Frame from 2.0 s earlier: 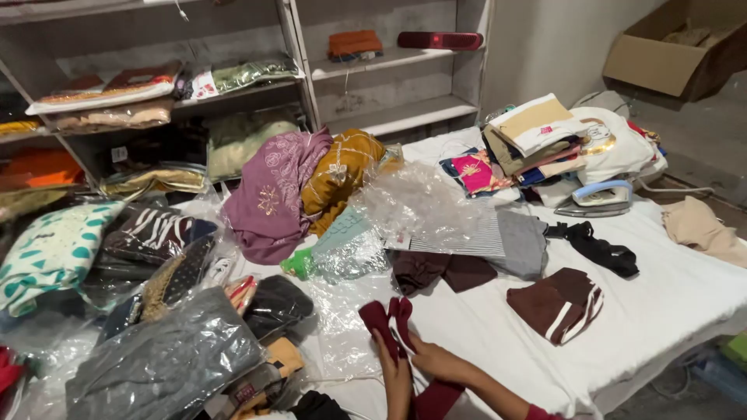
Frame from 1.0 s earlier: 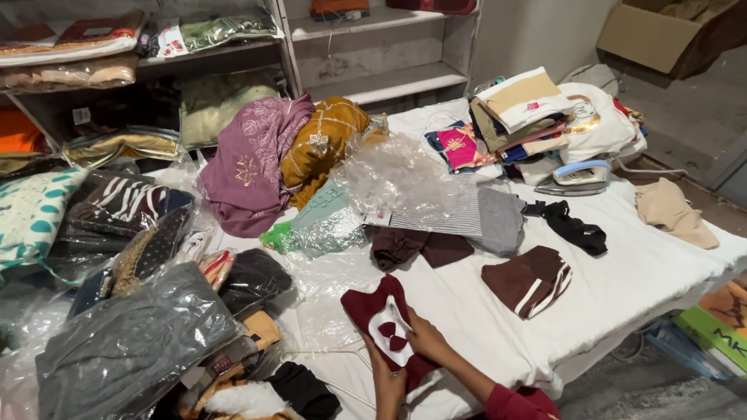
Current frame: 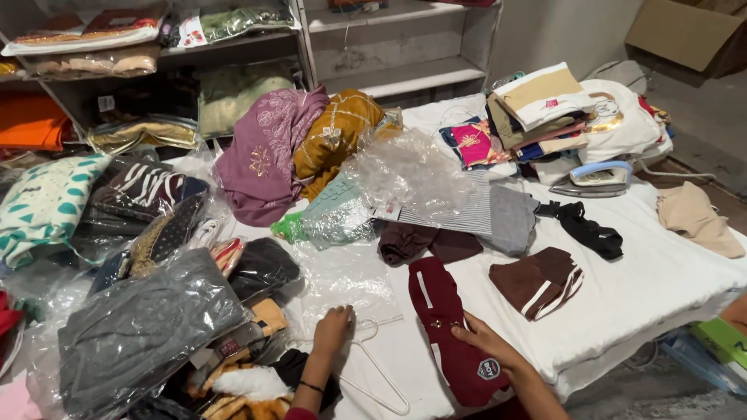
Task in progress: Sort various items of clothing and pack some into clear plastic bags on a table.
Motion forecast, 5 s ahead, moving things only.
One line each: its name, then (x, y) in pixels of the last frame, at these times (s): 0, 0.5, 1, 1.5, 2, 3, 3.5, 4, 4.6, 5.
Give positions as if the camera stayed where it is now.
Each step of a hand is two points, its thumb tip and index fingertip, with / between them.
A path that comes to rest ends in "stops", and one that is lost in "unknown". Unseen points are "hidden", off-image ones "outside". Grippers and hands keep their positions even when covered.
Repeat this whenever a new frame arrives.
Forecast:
maroon baby top with bow tie: (453, 334) (456, 331) (447, 326) (458, 326) (471, 335) (466, 332) (445, 346) (424, 347) (388, 297) (364, 307)
clear plastic packing bag: (344, 286) (355, 274) (355, 258) (357, 252) (340, 292) (337, 280) (349, 296) (345, 290) (375, 299) (356, 305)
left hand: (349, 323)/(349, 310) (357, 303)/(357, 303) (370, 278)/(369, 275) (349, 304)/(354, 292) (426, 350)/(429, 336) (345, 309)/(347, 302) (377, 340)/(380, 328) (371, 318)/(371, 315) (446, 366)/(450, 347) (381, 347)/(379, 334)
right hand: (451, 328)/(442, 310) (453, 330)/(448, 308) (471, 358)/(464, 326) (471, 356)/(471, 324) (478, 351)/(482, 321) (473, 356)/(477, 322) (458, 368)/(450, 331) (447, 378)/(434, 339) (409, 317)/(406, 300) (371, 324)/(373, 297)

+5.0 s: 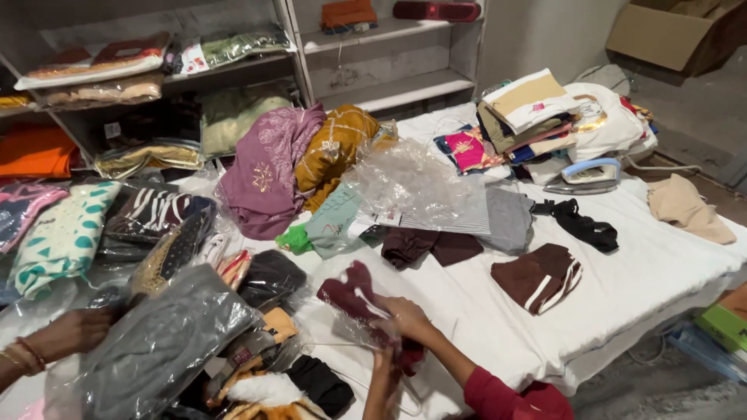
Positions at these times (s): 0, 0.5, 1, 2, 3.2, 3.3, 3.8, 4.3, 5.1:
maroon baby top with bow tie: (364, 308) (378, 324) (372, 331) (371, 317) (394, 322) (394, 322) (395, 324) (391, 321) (382, 286)
clear plastic packing bag: (356, 306) (373, 322) (372, 328) (371, 322) (398, 335) (399, 338) (392, 333) (388, 325) (380, 289)
left hand: (383, 345)/(381, 333) (391, 362)/(379, 344) (363, 330)/(344, 306) (362, 364)/(359, 342) (373, 409)/(385, 391) (379, 416)/(387, 392) (366, 388)/(368, 385) (368, 384)/(361, 385) (344, 417)/(346, 399)
right hand: (371, 321)/(372, 295) (384, 316)/(374, 293) (360, 325)/(346, 303) (439, 295)/(434, 272) (480, 380)/(474, 366) (482, 369)/(474, 360) (462, 345)/(460, 347) (442, 364)/(446, 314) (407, 277)/(405, 264)

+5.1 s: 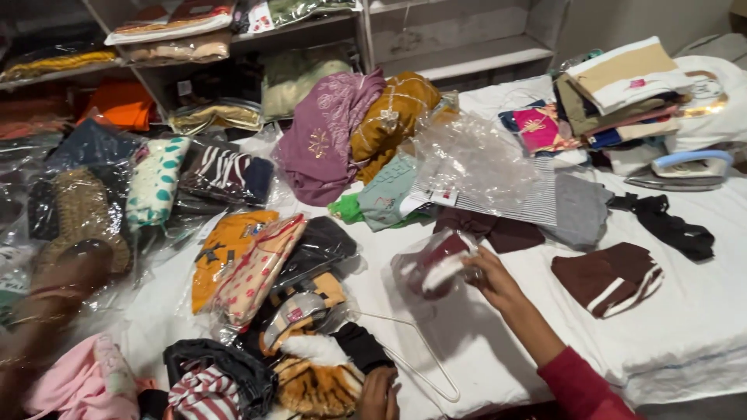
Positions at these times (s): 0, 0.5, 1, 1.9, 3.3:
maroon baby top with bow tie: (437, 266) (313, 195) (248, 255) (231, 254) hidden
clear plastic packing bag: (434, 268) (309, 197) (248, 258) (229, 256) hidden
dark brown pants: (490, 230) (490, 230) (490, 230) (474, 234) (495, 168)
left hand: (387, 383)/(391, 368) (393, 393)/(396, 383) unknown
right hand: (465, 260)/(464, 247) (342, 186)/(347, 184) (272, 278)/(279, 256) (465, 258)/(465, 237) (548, 106)/(535, 94)

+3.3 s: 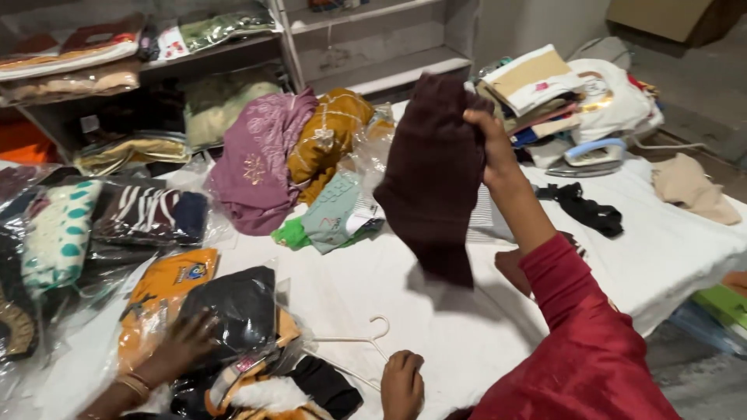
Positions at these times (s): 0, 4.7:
dark brown pants: (434, 175) (442, 265)
left hand: (417, 373)/(421, 361) (358, 316)/(354, 309)
right hand: (468, 116)/(456, 106) (454, 255)/(458, 234)

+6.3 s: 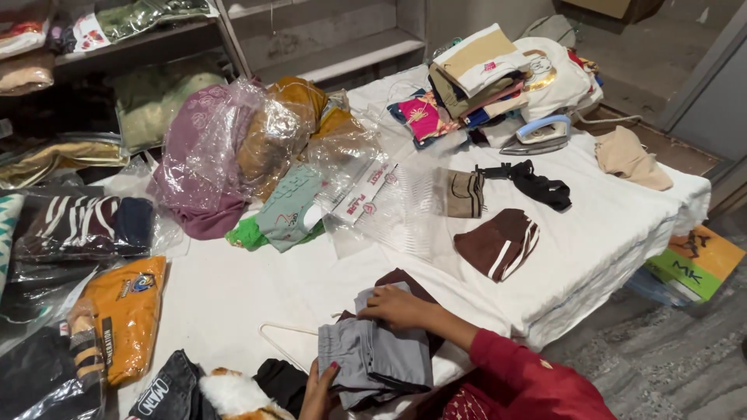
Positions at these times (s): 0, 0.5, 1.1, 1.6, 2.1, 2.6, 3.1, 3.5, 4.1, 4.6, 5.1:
grey pants: (376, 354) (411, 335) (412, 339) (409, 340) (415, 345) (406, 338) (401, 330) (443, 313) (457, 313) (446, 265) (420, 253)
left hand: (334, 367)/(331, 354) (327, 366)/(331, 354) (336, 394)/(314, 356) (333, 392)/(313, 358) (331, 386)/(314, 360) (327, 380)/(309, 351) (340, 362)/(318, 334) (474, 357)/(454, 316) (427, 339)/(415, 312) (381, 314)/(372, 296) (425, 321)/(407, 292)
right hand: (388, 322)/(359, 316) (490, 290)/(483, 280) (449, 285)/(452, 265) (461, 312)/(456, 303) (432, 312)/(423, 275) (433, 300)/(425, 272) (447, 339)/(429, 325) (471, 313)/(462, 305) (456, 325)/(462, 306) (445, 271)/(433, 258) (487, 215)/(482, 203)

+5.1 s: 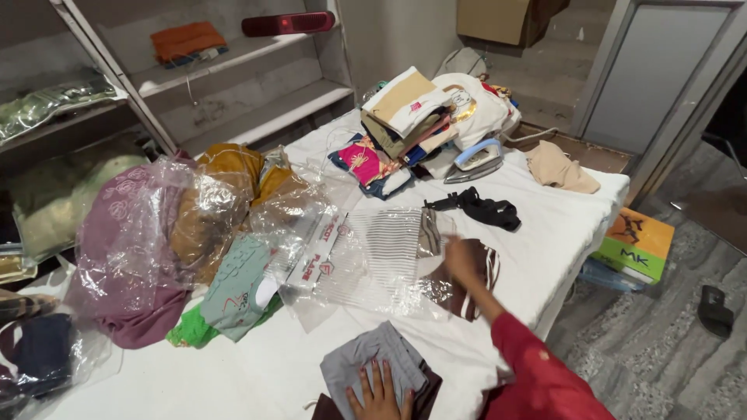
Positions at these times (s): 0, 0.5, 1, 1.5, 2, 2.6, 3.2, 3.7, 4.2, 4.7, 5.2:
grey pants: (373, 367) (364, 342) (333, 412) outside stops
khaki pants: (426, 232) (428, 219) (435, 208) (382, 231) (321, 394) outside outside outside outside (322, 355) outside
left hand: (409, 389)/(382, 360) (416, 383)/(388, 353) (416, 388)/(386, 360) outside outside (361, 411)/(343, 398) outside outside (361, 412)/(309, 395) (311, 358)/(291, 351) outside
right hand: (447, 252)/(440, 241) (419, 233)/(431, 213) (442, 198)/(447, 183) (407, 217)/(399, 176) (354, 343)/(331, 301) (424, 389)/(412, 350) (468, 414)/(440, 367) (445, 353)/(414, 338) (354, 305)/(327, 287) (332, 303)/(294, 294) outside

